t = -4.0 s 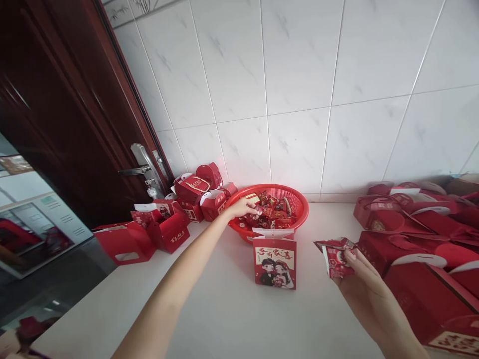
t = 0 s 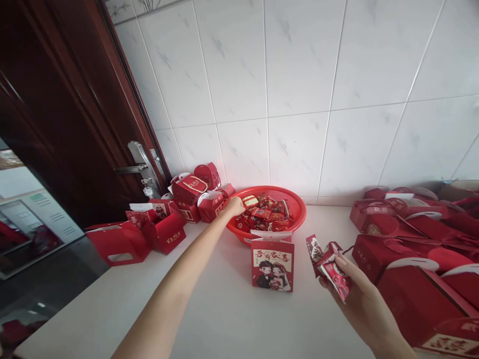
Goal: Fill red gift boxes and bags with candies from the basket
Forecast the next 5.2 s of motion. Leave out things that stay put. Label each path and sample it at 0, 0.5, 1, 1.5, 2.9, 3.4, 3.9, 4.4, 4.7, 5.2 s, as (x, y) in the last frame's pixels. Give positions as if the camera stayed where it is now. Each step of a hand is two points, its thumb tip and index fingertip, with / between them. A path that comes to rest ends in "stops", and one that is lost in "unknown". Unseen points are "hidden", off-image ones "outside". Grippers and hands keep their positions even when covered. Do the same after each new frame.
bunch of red candy packets: (329, 265) (328, 264) (318, 274) (329, 267) (288, 233) (296, 227) (294, 234) (289, 239) (287, 241) (296, 241)
small orange-red wrapped candy: hidden (256, 204) (296, 254) (287, 244) (271, 238) hidden hidden hidden hidden hidden
left hand: (247, 211)/(245, 211) (263, 210)/(258, 197) (303, 259)/(310, 248) (298, 250)/(298, 239) (267, 248)/(273, 233) (266, 249)/(272, 233) (267, 248)/(274, 234) (267, 252)/(276, 233) stops
right hand: (335, 256)/(330, 258) (334, 255)/(329, 260) (320, 261)/(312, 257) (327, 261)/(322, 252) (274, 233)/(276, 228) (285, 224)/(285, 212) (285, 233)/(284, 221) (283, 240)/(279, 232) (281, 243)/(276, 235) (287, 239)/(287, 231)

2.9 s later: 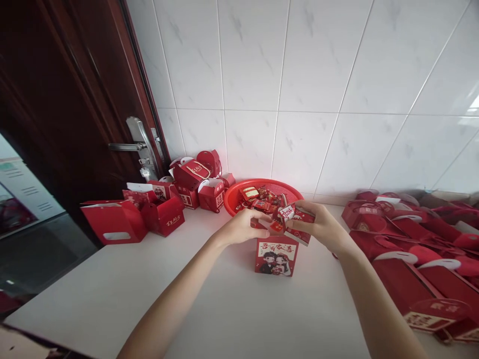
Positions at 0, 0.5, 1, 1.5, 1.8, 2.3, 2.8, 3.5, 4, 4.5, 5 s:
bunch of red candy packets: (296, 221) (304, 216) (301, 223) (294, 228) (293, 229) (303, 229) (308, 226) (302, 232) stops
right hand: (285, 220)/(284, 216) (296, 212)/(294, 203) (294, 221)/(291, 211) (290, 229)/(284, 221) (288, 230)/(283, 223) (296, 227)/(294, 220) (301, 224)/(299, 216) (294, 235)/(289, 227) stops

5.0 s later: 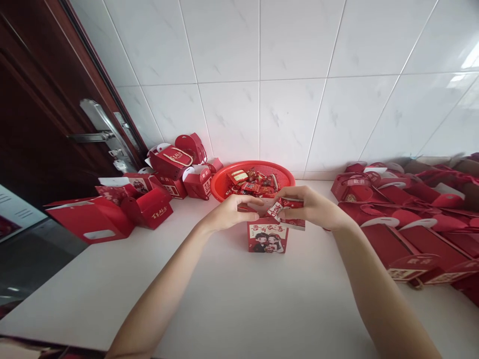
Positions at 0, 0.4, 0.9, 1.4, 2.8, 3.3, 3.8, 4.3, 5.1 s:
red gift bag with cartoon couple: (267, 235) (269, 235) (273, 239) (273, 235) (272, 231) (269, 230) (268, 229) (265, 211) (236, 268)
bunch of red candy packets: (287, 211) (292, 199) (291, 210) (282, 218) (272, 220) (267, 224) hidden hidden hidden
left hand: (261, 218)/(267, 204) (262, 223)/(267, 206) (264, 252)/(287, 228) (267, 247)/(282, 216) (262, 242)/(272, 207) (261, 238)/(273, 209) (261, 233)/(270, 207) (245, 193)/(249, 183) (231, 241)/(238, 231)
right hand: (278, 215)/(273, 209) (282, 197)/(279, 189) (284, 219)/(277, 208) (287, 218)/(274, 219) (280, 214)/(278, 217) (279, 211)/(278, 221) (276, 210)/(272, 217) (286, 189)/(282, 176) (251, 311)/(232, 265)

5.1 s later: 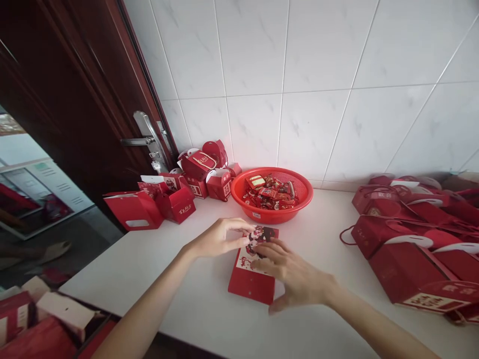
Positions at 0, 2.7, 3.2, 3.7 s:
red gift bag with cartoon couple: (253, 266) (294, 249) stops
right hand: (265, 310)/(248, 263) (311, 216)/(311, 227) (317, 219)/(314, 230) (312, 234)/(316, 235)

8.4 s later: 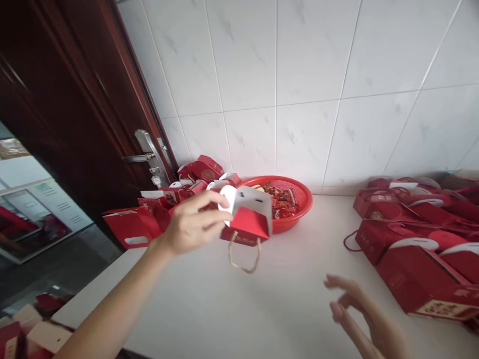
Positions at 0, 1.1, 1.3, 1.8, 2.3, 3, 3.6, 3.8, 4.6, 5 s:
red gift box with rope handle: (248, 218) (308, 279) (304, 280) (298, 284) (288, 270) (285, 266) stops
left hand: (223, 212)/(231, 223) (297, 273)/(299, 273) (295, 285)/(302, 254) (285, 272)/(292, 250) (274, 252)/(280, 247) (267, 232)/(274, 234) (257, 195)/(259, 197) (257, 196)/(252, 204) (263, 208)/(257, 206) (265, 198)/(259, 199)
right hand: (333, 302)/(327, 272) (311, 266)/(327, 285) (320, 297)/(310, 268) (312, 312)/(307, 260) (302, 297)/(303, 259) (344, 268)/(342, 255) (352, 249)/(356, 241) (348, 280)/(346, 276) unknown

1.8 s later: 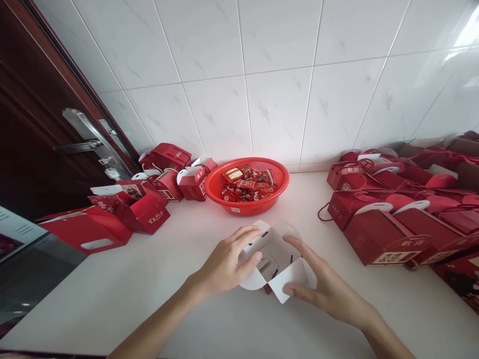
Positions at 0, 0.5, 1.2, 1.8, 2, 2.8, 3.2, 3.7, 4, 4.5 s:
red gift box with rope handle: (272, 262) (264, 251) (260, 248) stops
red candy packet with white label: hidden hidden hidden hidden hidden hidden (246, 181) (234, 176) (236, 182) (249, 186)
left hand: (259, 253)/(266, 232) (248, 236)/(255, 231) (238, 218)/(246, 219) (229, 181)/(232, 183) (231, 181)/(227, 190) (241, 193)/(235, 191) (241, 182)/(234, 185) (234, 184)/(228, 184) (231, 187)/(233, 187) (246, 185)/(245, 186)
right hand: (286, 285)/(282, 238) (277, 273)/(278, 239) (313, 242)/(312, 231) (320, 223)/(322, 216) (316, 252)/(314, 249) unknown

